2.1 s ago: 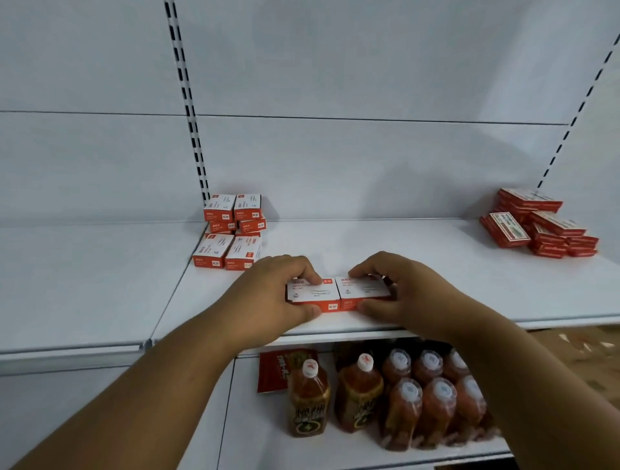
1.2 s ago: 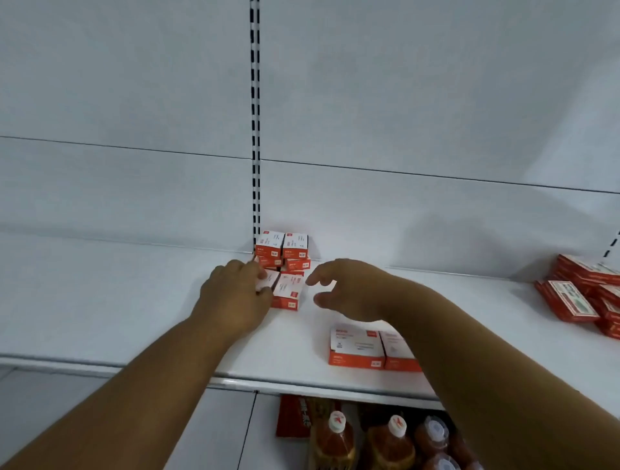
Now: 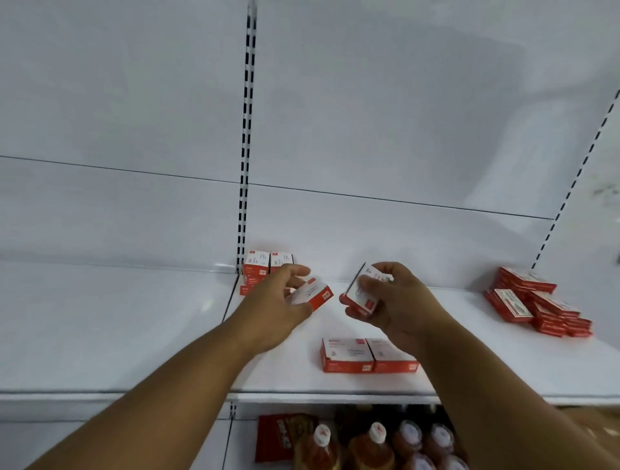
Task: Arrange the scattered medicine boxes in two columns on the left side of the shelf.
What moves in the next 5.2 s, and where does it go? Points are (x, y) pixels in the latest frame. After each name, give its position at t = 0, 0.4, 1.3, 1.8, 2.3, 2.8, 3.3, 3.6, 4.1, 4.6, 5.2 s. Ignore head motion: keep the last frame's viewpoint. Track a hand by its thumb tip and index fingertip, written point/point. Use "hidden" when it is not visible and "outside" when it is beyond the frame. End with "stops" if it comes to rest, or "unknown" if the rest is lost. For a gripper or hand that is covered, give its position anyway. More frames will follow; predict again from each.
small red and white box: (311, 294) (342, 317) (348, 327) (352, 329) (335, 331) stops
small red and white box: (365, 289) (381, 308) (378, 327) stops
small red and white box: (256, 262) (256, 262) (256, 262) (256, 262) (256, 262) (256, 262) (258, 261) (248, 255) (319, 272) (331, 307) (336, 311)
small red and white box: (281, 260) (281, 260) (281, 260) (281, 260) (281, 260) (281, 260) (280, 264) (284, 256) (355, 268) (364, 304) (359, 312)
left hand: (314, 303)/(311, 269) (340, 323)/(348, 302) (363, 339)/(359, 309) (362, 339)/(358, 314) (350, 318)/(350, 294) (289, 281)/(298, 274) (256, 256)/(242, 278) (236, 257)/(240, 269) (307, 263)/(311, 257) (321, 292)/(330, 293) (343, 305)/(347, 297)
right hand: (359, 279)/(363, 272) (370, 304)/(372, 285) (371, 341)/(361, 322) (374, 336)/(363, 323) (369, 316)/(358, 307) (315, 283)/(307, 274) (287, 262)/(284, 265) (286, 260)/(296, 252) (359, 277)/(358, 251) (371, 287)/(385, 294) (367, 303)/(373, 306)

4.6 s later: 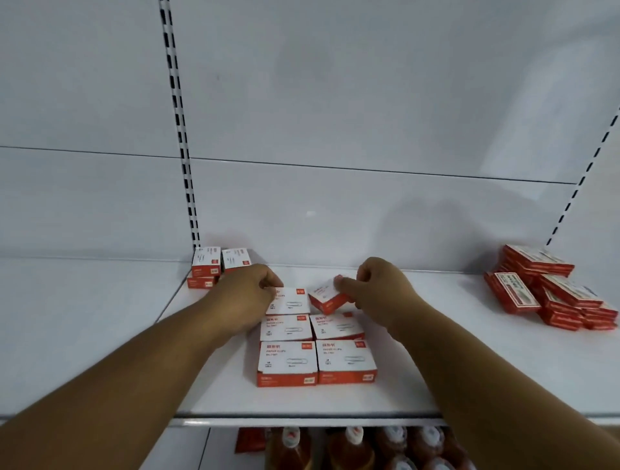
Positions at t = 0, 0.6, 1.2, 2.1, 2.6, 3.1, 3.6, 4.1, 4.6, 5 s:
small red and white box: (329, 296) (324, 305) hidden hidden (332, 308) stops
small red and white box: (206, 260) (206, 260) (200, 251) (189, 238) (203, 248) (284, 275) (291, 287) (285, 286) (276, 287) (270, 266)
small red and white box: (236, 259) (236, 259) (237, 250) (238, 238) (262, 245) (331, 278) (319, 288) stops
left hand: (274, 284)/(284, 286) (299, 300)/(307, 289) (242, 261)/(250, 258) (189, 244)/(183, 226) (206, 260)/(202, 217) (273, 255)/(282, 259) (278, 274)/(289, 276) (230, 243)/(250, 249) (226, 260)/(235, 260) (234, 272)/(240, 267)
right hand: (336, 277)/(353, 284) (329, 296)/(341, 298) (267, 275)/(274, 267) (240, 244)/(241, 237) (270, 247)/(272, 233) (342, 267)/(334, 265) (330, 279)/(333, 288) (301, 265)/(295, 257) (266, 286)/(266, 270) (272, 251)/(277, 242)

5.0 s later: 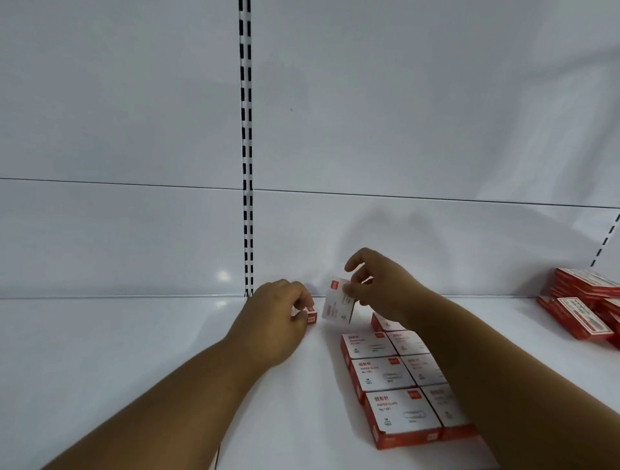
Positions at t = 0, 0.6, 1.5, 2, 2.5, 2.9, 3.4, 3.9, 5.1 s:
small red and white box: (381, 374) (381, 374) (381, 374) (381, 374) (381, 374) (381, 374) (381, 374) (381, 374) (393, 369)
small red and white box: (340, 300) (351, 323) (350, 322) (350, 322) (350, 322) (350, 322) (366, 323) (372, 327) (372, 327)
small red and white box: (387, 323) (387, 323) (387, 323) (387, 323) (387, 323) (387, 323) (400, 323) (409, 324) (409, 324)
small red and white box: hidden hidden (283, 279) (338, 288) (351, 302) (359, 305) stops
small red and white box: (309, 314) (309, 314) (324, 276) (393, 281) (380, 304) (380, 304) (387, 305) (393, 306) (393, 306)
left hand: (305, 308)/(312, 303) (297, 303)/(302, 294) (289, 306)/(282, 252) (338, 302)/(350, 270) (350, 298)/(358, 285) (352, 301)/(374, 297) (369, 299)/(370, 296) (375, 327)/(361, 305) (443, 428)/(428, 375)
right hand: (343, 284)/(347, 275) (347, 299)/(354, 302) (330, 280)/(331, 259) (394, 277)/(386, 268) (386, 297)/(376, 297) (391, 298)/(379, 295) (401, 300)/(390, 294) (461, 297)/(434, 303) (458, 419)/(444, 385)

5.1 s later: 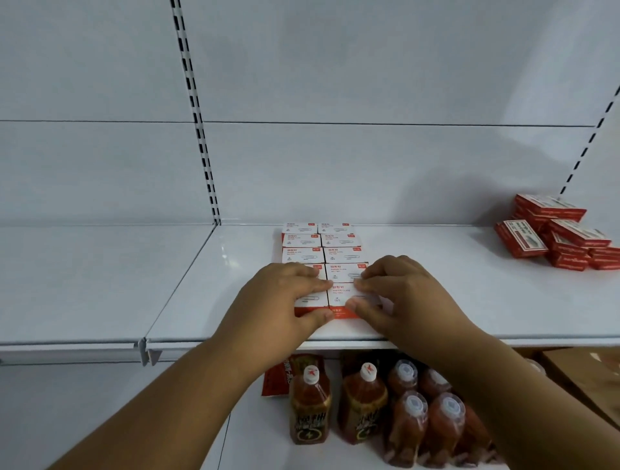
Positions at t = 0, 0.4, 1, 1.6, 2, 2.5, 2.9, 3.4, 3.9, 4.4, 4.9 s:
left hand: (335, 308)/(335, 272) (338, 310)/(335, 274) (287, 213)/(302, 226) (294, 218)/(311, 230) (282, 202)/(293, 209) (303, 211)/(313, 222) (309, 228)/(308, 213) (318, 310)/(328, 278) (332, 312)/(329, 281) (289, 249)/(300, 240) (292, 263)/(303, 258)
right hand: (349, 302)/(352, 283) (347, 303)/(352, 285) (367, 202)/(352, 221) (365, 208)/(349, 228) (368, 192)/(356, 214) (344, 201)/(332, 227) (334, 217)/(330, 227) (352, 314)/(351, 294) (350, 314)/(350, 290) (355, 254)/(350, 244) (344, 264)/(343, 260)

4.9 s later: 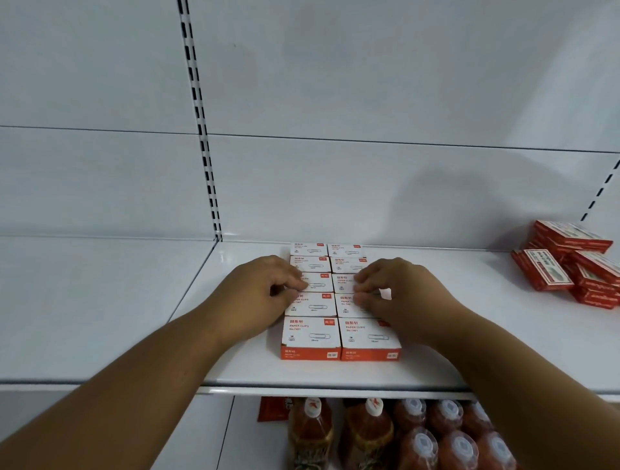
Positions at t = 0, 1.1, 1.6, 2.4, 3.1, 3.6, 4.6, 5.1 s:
small red and white box: (349, 265) (344, 263) (336, 264) (350, 264) stops
left hand: (298, 291)/(310, 285) (314, 248)/(318, 237) (316, 259)/(319, 260) (306, 220)/(313, 224) (308, 222)/(315, 223) (306, 220)/(311, 222) (306, 232)/(313, 235) (302, 234)/(312, 244)
right hand: (354, 295)/(353, 289) (338, 254)/(337, 245) (338, 260)/(344, 263) (366, 213)/(345, 228) (364, 215)/(347, 227) (368, 212)/(350, 225) (362, 220)/(350, 241) (372, 223)/(353, 246)

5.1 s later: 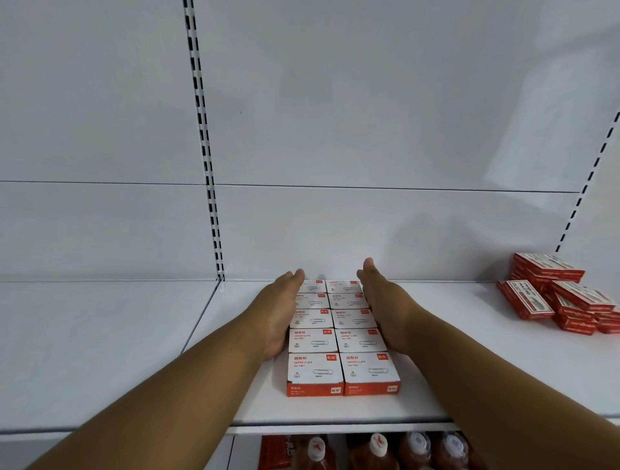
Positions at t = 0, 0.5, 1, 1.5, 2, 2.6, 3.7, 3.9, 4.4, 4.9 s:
left hand: (302, 273)/(312, 282) (304, 276)/(307, 278) (297, 279)/(311, 289) (302, 280)/(312, 288) (310, 297)/(311, 292) (323, 320)/(313, 287) (322, 322)/(317, 289) (313, 299)/(311, 272) (315, 304)/(315, 283) (318, 296)/(324, 287)
right hand: (366, 261)/(349, 283) (364, 263)/(350, 280) (370, 264)/(353, 282) (369, 264)/(353, 281) (366, 290)/(357, 294) (350, 334)/(350, 310) (364, 312)/(354, 296) (351, 303)/(348, 295) (347, 299)/(348, 300) (342, 293)/(344, 299)

